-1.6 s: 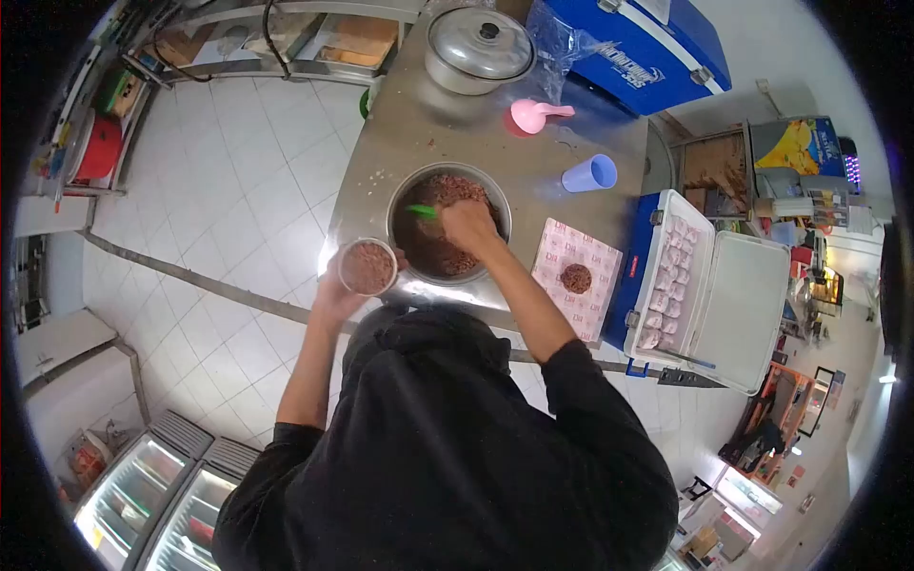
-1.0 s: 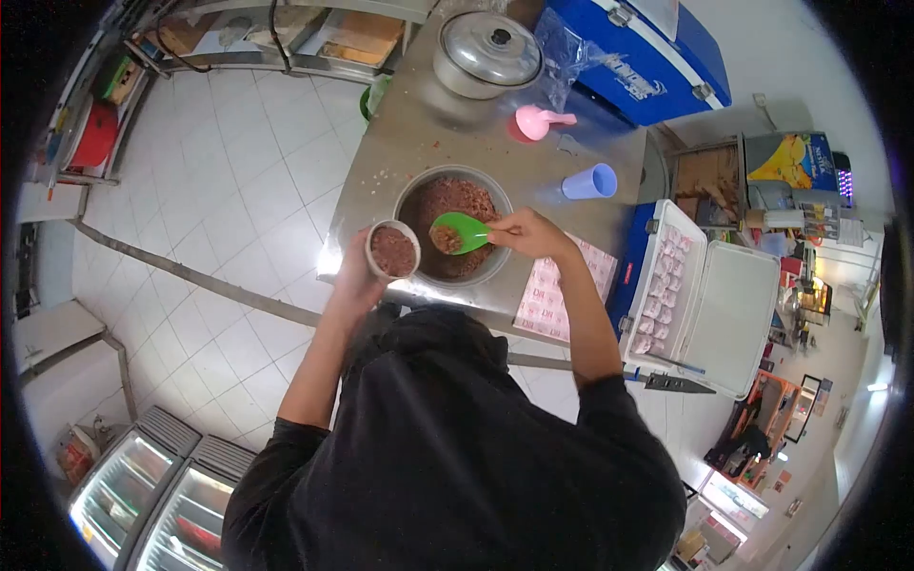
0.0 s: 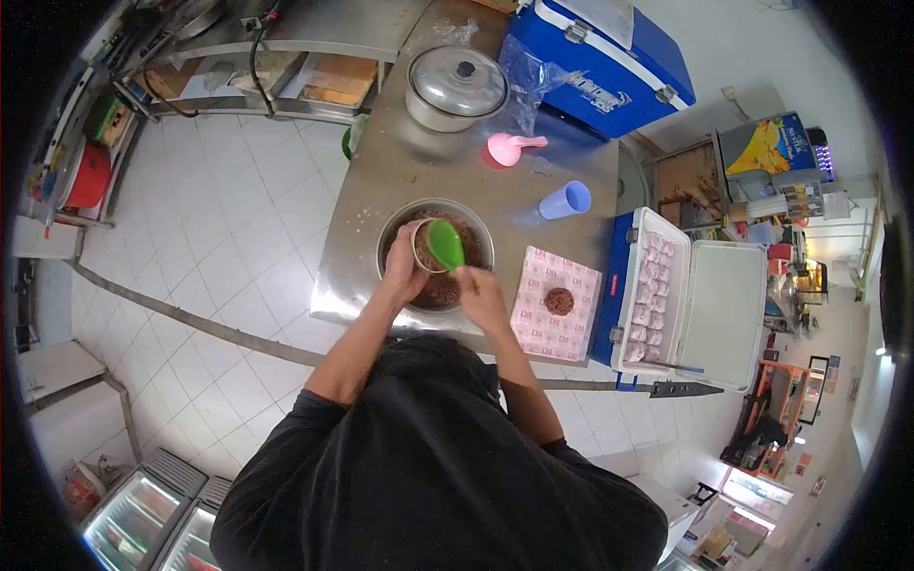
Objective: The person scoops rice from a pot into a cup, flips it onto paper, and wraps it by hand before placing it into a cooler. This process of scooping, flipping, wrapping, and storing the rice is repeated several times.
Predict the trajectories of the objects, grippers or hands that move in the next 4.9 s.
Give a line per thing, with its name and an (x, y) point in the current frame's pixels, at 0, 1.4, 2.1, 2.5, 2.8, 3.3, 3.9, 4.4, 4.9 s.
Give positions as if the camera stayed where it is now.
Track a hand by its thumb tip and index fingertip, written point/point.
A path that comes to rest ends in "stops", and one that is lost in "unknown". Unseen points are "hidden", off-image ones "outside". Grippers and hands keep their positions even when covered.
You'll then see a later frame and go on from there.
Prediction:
green rice paddle: (447, 247) (460, 253) (439, 248) (437, 265) (436, 275) stops
small white cup: (428, 247) (425, 255) (409, 244) (401, 274) (522, 280) (502, 262) stops
molded red rice portion: hidden (424, 255) (409, 244) (402, 274) (522, 279) (504, 261) stops
left hand: (410, 225)/(432, 221) (410, 233)/(430, 234) (378, 229)/(401, 222) (375, 260)/(401, 253) (439, 262)/(433, 248) (488, 342)/(477, 331) (552, 326)/(546, 319) (544, 341)/(543, 324) (549, 343)/(546, 324)
right hand: (461, 268)/(455, 274) (480, 273)/(483, 276) (461, 265)/(442, 279) (399, 326)/(448, 242) (499, 295)/(553, 263) (520, 198)/(532, 181) (585, 337)/(588, 327) (574, 346)/(578, 340) (568, 337)/(569, 332)

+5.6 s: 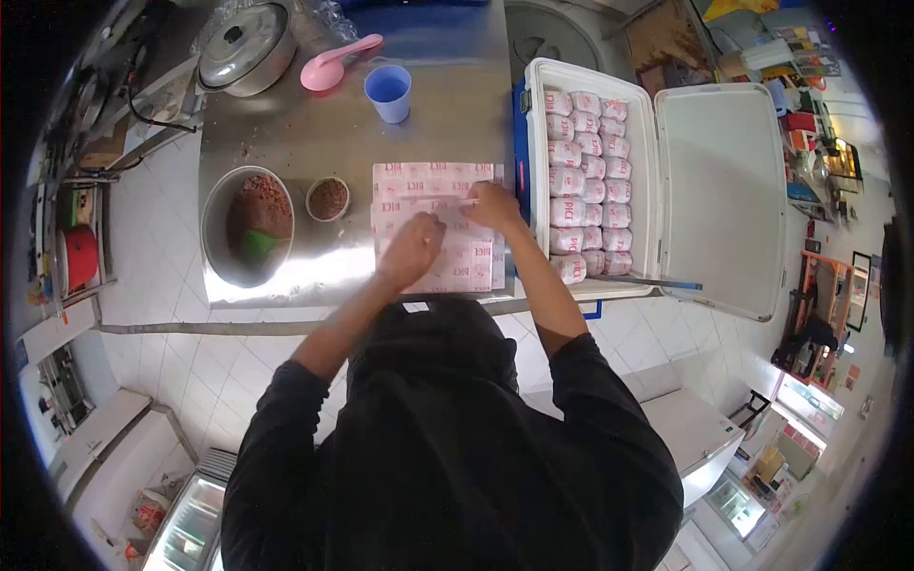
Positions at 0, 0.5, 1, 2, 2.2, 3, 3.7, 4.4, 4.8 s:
pink printed wrapping paper: (433, 208) (431, 205) (432, 202) (437, 220) (436, 217) (430, 219) (502, 234) (564, 128) (561, 128)
left hand: (437, 242)/(440, 232) (439, 242)/(439, 215) (440, 243)/(439, 216) (417, 244)/(420, 221) (408, 229)/(413, 216) (410, 244)/(414, 216) (493, 213)/(503, 225) (425, 235)/(424, 226) (377, 273)/(383, 267)
right hand: (471, 208)/(475, 198) (466, 183)/(465, 163) (458, 182)/(463, 170) (453, 241)/(454, 226) (461, 234)/(464, 219) (423, 230)/(450, 208) (497, 255)/(522, 223) (564, 132)/(553, 119) (539, 128)/(551, 100)

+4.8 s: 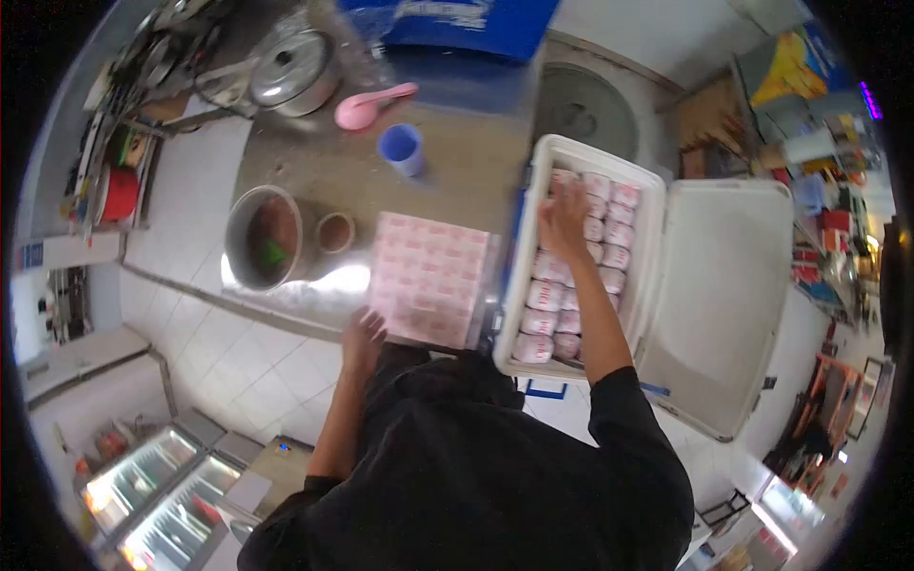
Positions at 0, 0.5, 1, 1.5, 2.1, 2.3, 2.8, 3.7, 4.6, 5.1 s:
green rice paddle: (273, 256) (273, 256) (273, 256) (273, 256) (263, 254) hidden hidden (291, 223) (265, 209) (287, 227)
small white cup: (336, 234) (336, 234) (387, 291) (405, 282) (242, 320) (217, 294) (238, 264) (243, 298) (250, 288) (251, 288)
molded red rice portion: (334, 233) (334, 233) (390, 290) (428, 278) stops
left hand: (357, 311)/(367, 305) (322, 283)/(334, 281) (371, 267)/(396, 274) (416, 299)/(409, 272) (223, 314)/(231, 304) (199, 291)/(212, 279) (236, 243)/(247, 246) (231, 276)/(243, 288) (235, 266)/(246, 280) (233, 265)/(246, 278)
right hand: (538, 207)/(555, 180) (329, 258)/(353, 212) (371, 322)/(409, 280) (437, 384)/(473, 368) (256, 266)/(258, 261) (269, 259)/(274, 258) (261, 250)/(270, 243) (256, 251)/(267, 247) (241, 226)/(244, 217) (267, 235)/(276, 232)

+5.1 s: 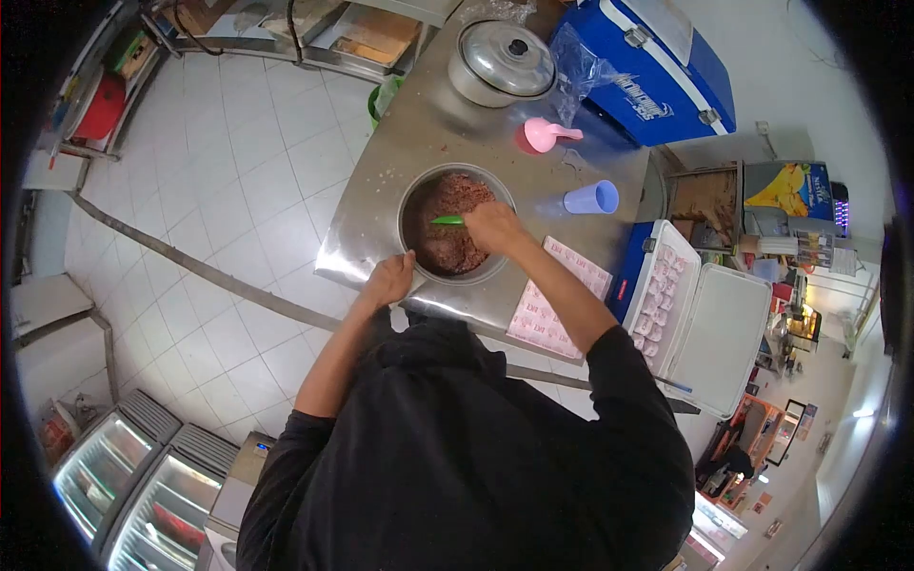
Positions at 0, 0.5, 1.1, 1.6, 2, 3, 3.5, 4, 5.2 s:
green rice paddle: (450, 220) (460, 242) (457, 228) (510, 220) (493, 216) (448, 249) (448, 251) (476, 213) (487, 218)
small white cup: (411, 281) (406, 287) (449, 218) (445, 211) (416, 212) (399, 263) (401, 265) (425, 239) (460, 227)
left hand: (412, 251)/(408, 269) (401, 255)/(403, 271) (439, 200)/(462, 206) (425, 194)/(443, 188) (394, 199)/(416, 193) (378, 246)/(400, 242) (379, 249)/(402, 243) (400, 224)/(426, 218) (442, 205)/(463, 202)
right hand: (472, 230)/(478, 229) (471, 244)/(482, 243) (468, 262)/(472, 247) (534, 243)/(530, 249) (512, 241)/(511, 247) (473, 241)/(470, 239) (463, 251)/(466, 251) (499, 236)/(496, 217) (512, 245)/(506, 250)

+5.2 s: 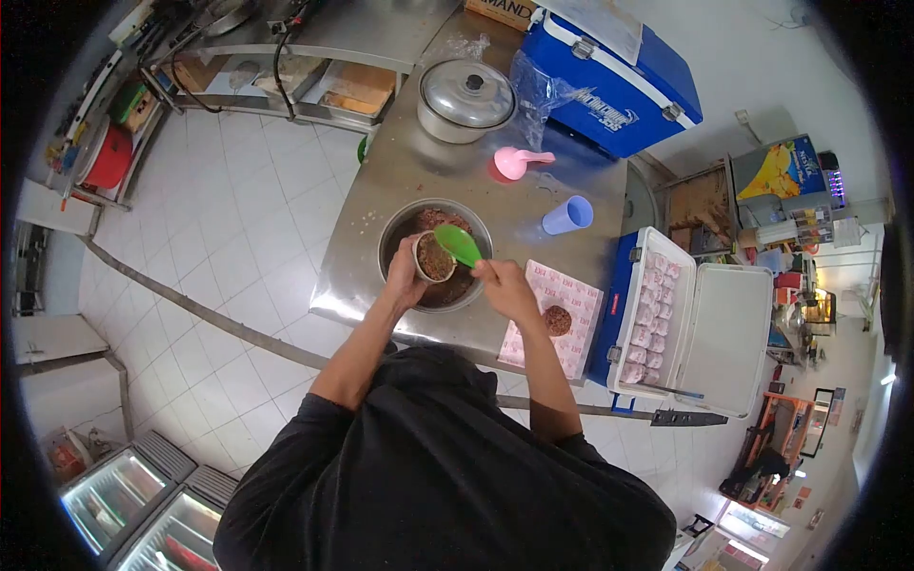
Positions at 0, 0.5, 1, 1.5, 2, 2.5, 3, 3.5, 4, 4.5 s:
green rice paddle: (460, 247) (459, 258) (448, 262) (438, 266) stops
small white cup: (434, 257) (398, 245) (432, 267) (503, 256) stops
left hand: (412, 237)/(432, 233) (375, 232)/(398, 226) (411, 243)/(436, 244) (412, 268)/(401, 250) (478, 322)/(470, 315) (527, 365)/(533, 347) (519, 369)/(529, 349) (529, 361)/(531, 350) (541, 362)/(539, 344) (544, 346)/(536, 343)
right hand: (477, 266)/(475, 273) (473, 272)/(483, 274) (420, 291)/(472, 231) (496, 272)/(534, 244) (519, 222)/(524, 211) (528, 212)/(531, 196) (527, 212)/(530, 199) (571, 344)/(572, 334) (569, 355)/(569, 353) (579, 354)/(579, 346)

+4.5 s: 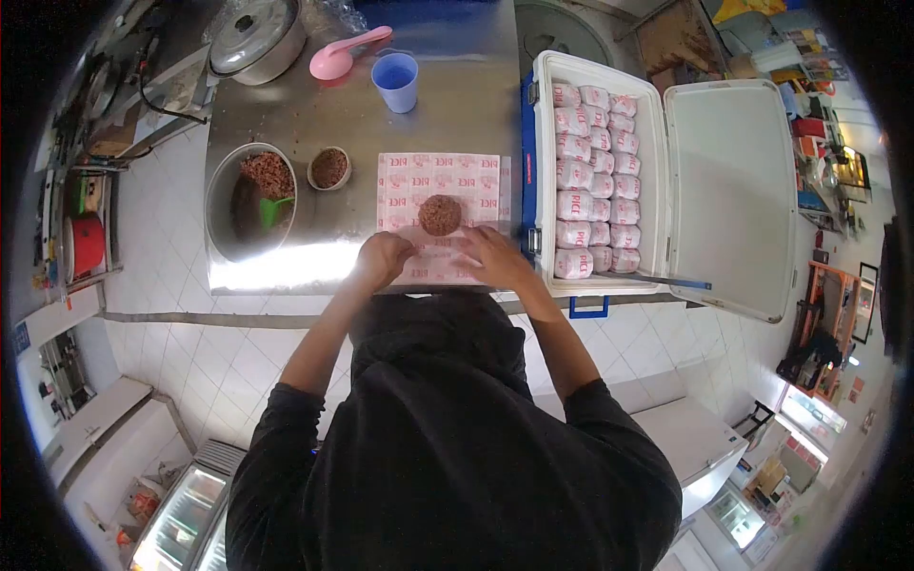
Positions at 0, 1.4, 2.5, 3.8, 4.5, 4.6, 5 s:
pink printed wrapping paper: (438, 208) (439, 203) (439, 198) (443, 210) (437, 210) (436, 209) (459, 239)
left hand: (414, 255)/(407, 252) (398, 195)/(398, 187) (441, 237)/(443, 215) (418, 198)/(421, 185) (428, 240)/(425, 213) (425, 235)/(425, 219) (449, 223)/(457, 228)
right hand: (466, 253)/(467, 242) (472, 201)/(473, 198) (455, 164)/(454, 155) (466, 191)/(468, 181) (423, 220)/(450, 201) (423, 217)/(448, 199) (449, 261)/(472, 230)

